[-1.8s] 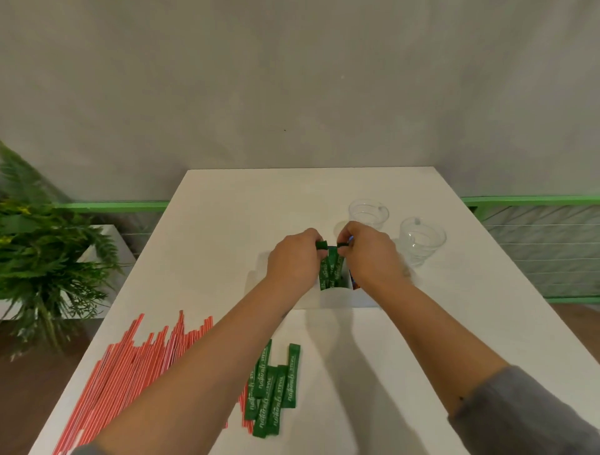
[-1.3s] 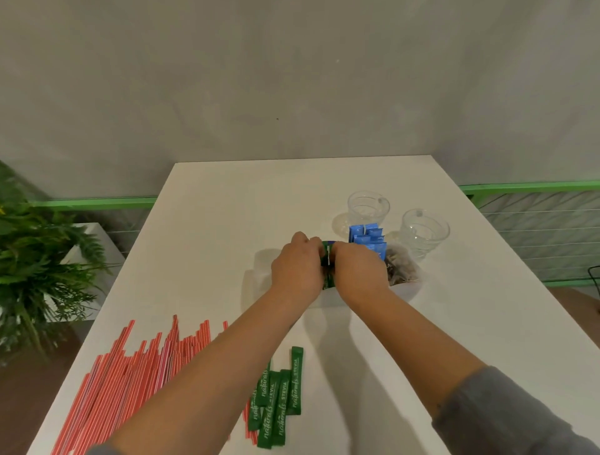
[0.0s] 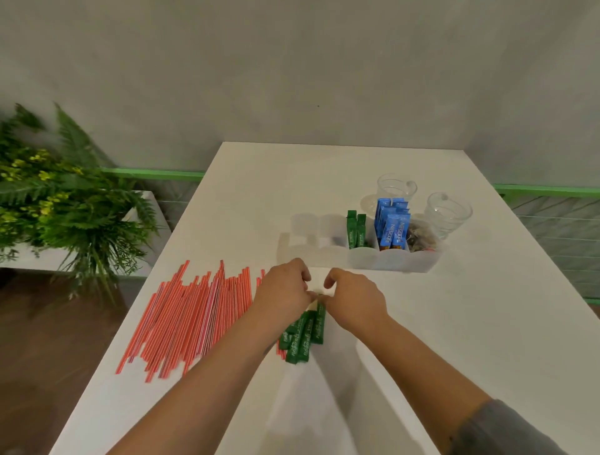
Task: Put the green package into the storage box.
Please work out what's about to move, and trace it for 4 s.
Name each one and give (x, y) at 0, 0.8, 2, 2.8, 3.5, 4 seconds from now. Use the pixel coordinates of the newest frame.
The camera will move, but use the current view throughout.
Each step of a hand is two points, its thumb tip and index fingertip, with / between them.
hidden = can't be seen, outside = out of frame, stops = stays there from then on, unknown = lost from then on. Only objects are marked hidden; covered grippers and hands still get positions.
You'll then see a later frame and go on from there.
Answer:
green stick packet: (319, 324) (324, 325) (373, 227) (359, 228) (363, 230) hidden
green stick packet: (297, 339) (306, 351) (355, 226) (354, 227) (353, 230) hidden
left hand: (315, 291)/(308, 276) (311, 318)/(309, 302) (352, 218)/(351, 212) (346, 232)/(343, 218) (353, 233)/(335, 213) (306, 265)/(296, 250)
right hand: (320, 289)/(325, 279) (329, 311)/(324, 299) (374, 217)/(374, 212) (373, 229)/(367, 229) (380, 227)/(379, 210) (333, 256)/(342, 243)

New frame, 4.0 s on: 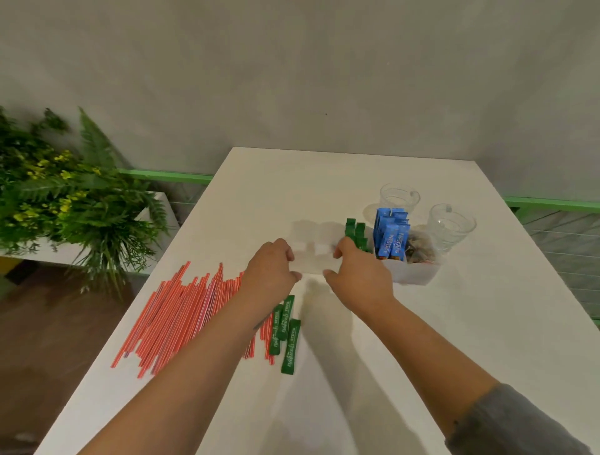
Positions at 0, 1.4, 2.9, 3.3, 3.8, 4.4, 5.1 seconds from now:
green stick packet: (291, 346) (309, 351) (359, 237) (359, 232) hidden hidden hidden
green stick packet: (286, 317) (300, 297) (351, 231) (349, 230) hidden hidden hidden
left hand: (300, 272)/(291, 256) (295, 297)/(296, 275) (350, 239)/(346, 234) (350, 242)/(342, 222) (328, 235)/(324, 219) (282, 292)/(278, 275) (282, 306)/(277, 287)
right hand: (326, 264)/(336, 251) (310, 336)/(314, 320) (366, 246)/(360, 244) (367, 238)/(368, 224) (355, 238)/(361, 232) (294, 281)/(298, 270) (272, 294)/(284, 298)

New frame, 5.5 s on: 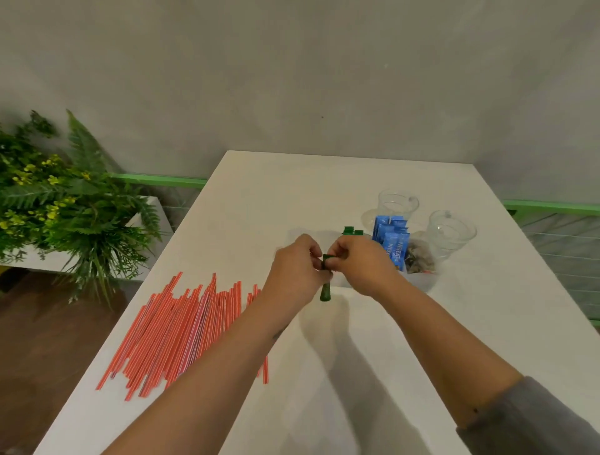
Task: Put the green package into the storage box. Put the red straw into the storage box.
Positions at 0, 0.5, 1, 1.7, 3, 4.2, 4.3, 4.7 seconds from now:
green stick packet: (325, 278) (355, 244) (350, 245) (356, 246) hidden hidden hidden hidden
bunch of red straws: hidden hidden hidden hidden hidden (172, 298) (187, 305) (215, 316)
left hand: (328, 271)/(320, 256) (349, 237)/(349, 228) (344, 253)/(339, 235) (330, 258)/(314, 242) (164, 326)/(143, 310) (171, 293)/(181, 296) (185, 298)/(194, 302) (220, 322)/(242, 325)
right hand: (323, 261)/(329, 260) (356, 229)/(355, 229) (359, 246)/(353, 242) (353, 250)/(362, 238) (190, 321)/(242, 300) (208, 295)/(215, 302) (199, 300)/(208, 303) (209, 337)/(226, 312)

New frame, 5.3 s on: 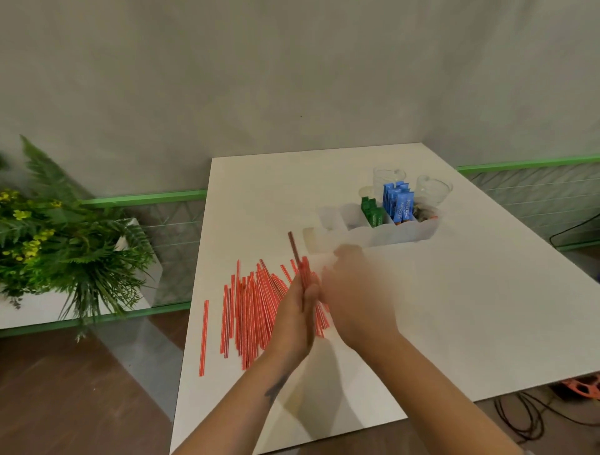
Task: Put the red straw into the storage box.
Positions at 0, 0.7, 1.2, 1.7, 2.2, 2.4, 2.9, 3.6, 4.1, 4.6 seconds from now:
bunch of red straws: (306, 281) (321, 321) (323, 325) (355, 240) (335, 197) (331, 206) (329, 215) stops
left hand: (318, 275)/(327, 269) (334, 306)/(343, 295) (328, 320)/(341, 320) (362, 242)/(367, 237) (341, 197)/(334, 195) (338, 207)/(326, 203) (329, 209)/(313, 198) (305, 188)/(289, 180) (252, 255)/(229, 251) (258, 300)/(220, 291)
right hand: (321, 270)/(327, 255) (316, 288)/(308, 278) (317, 302)/(314, 293) (354, 218)/(349, 219) (332, 175)/(330, 178) (326, 183)/(324, 186) (323, 196)/(318, 196) (327, 181)/(326, 164) (315, 239)/(319, 236) (284, 290)/(320, 271)

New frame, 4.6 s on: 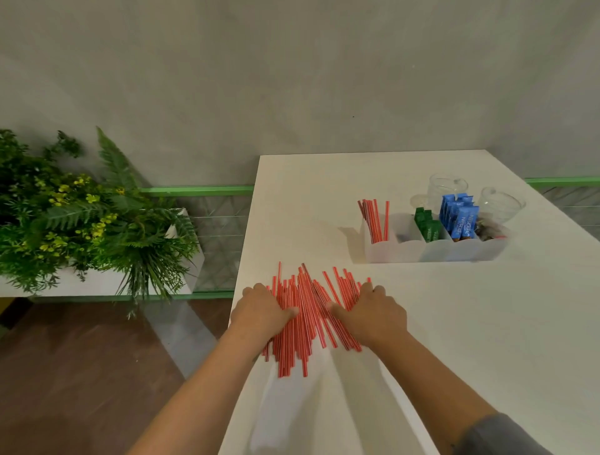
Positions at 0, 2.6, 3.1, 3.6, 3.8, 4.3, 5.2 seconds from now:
bunch of red straws: hidden (338, 328) (346, 299) (393, 204) (387, 210) (378, 221) (380, 222)
right hand: (326, 299)/(365, 282) (325, 300)/(318, 294) (348, 282)/(332, 267) (401, 181)/(387, 184) (388, 183)/(383, 186) (376, 208)/(371, 201) (361, 242)/(361, 224)

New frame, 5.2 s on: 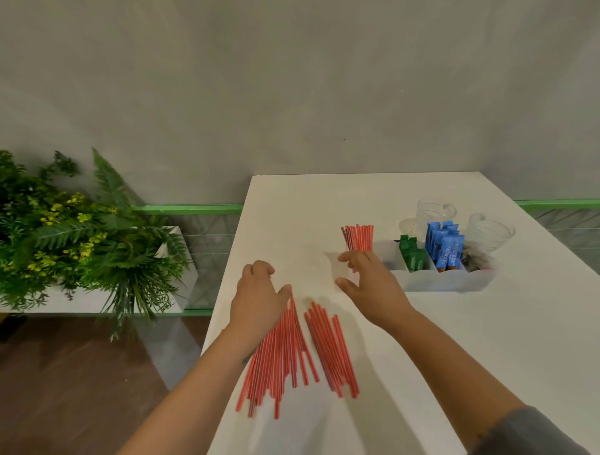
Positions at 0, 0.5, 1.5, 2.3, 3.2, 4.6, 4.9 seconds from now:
bunch of red straws: hidden hidden (265, 335) (262, 313) (276, 335) (360, 248) (360, 250)
left hand: (288, 281)/(272, 267) (273, 329)/(248, 318) (273, 324)/(265, 329) (265, 302)/(279, 311) (282, 330)/(293, 331) (331, 235)/(327, 228) (344, 234)/(338, 220)
right hand: (336, 275)/(337, 255) (319, 323)/(339, 314) (329, 345)/(335, 327) (266, 319)/(268, 310) (274, 316)/(261, 301) (354, 233)/(351, 220) (374, 236)/(374, 216)

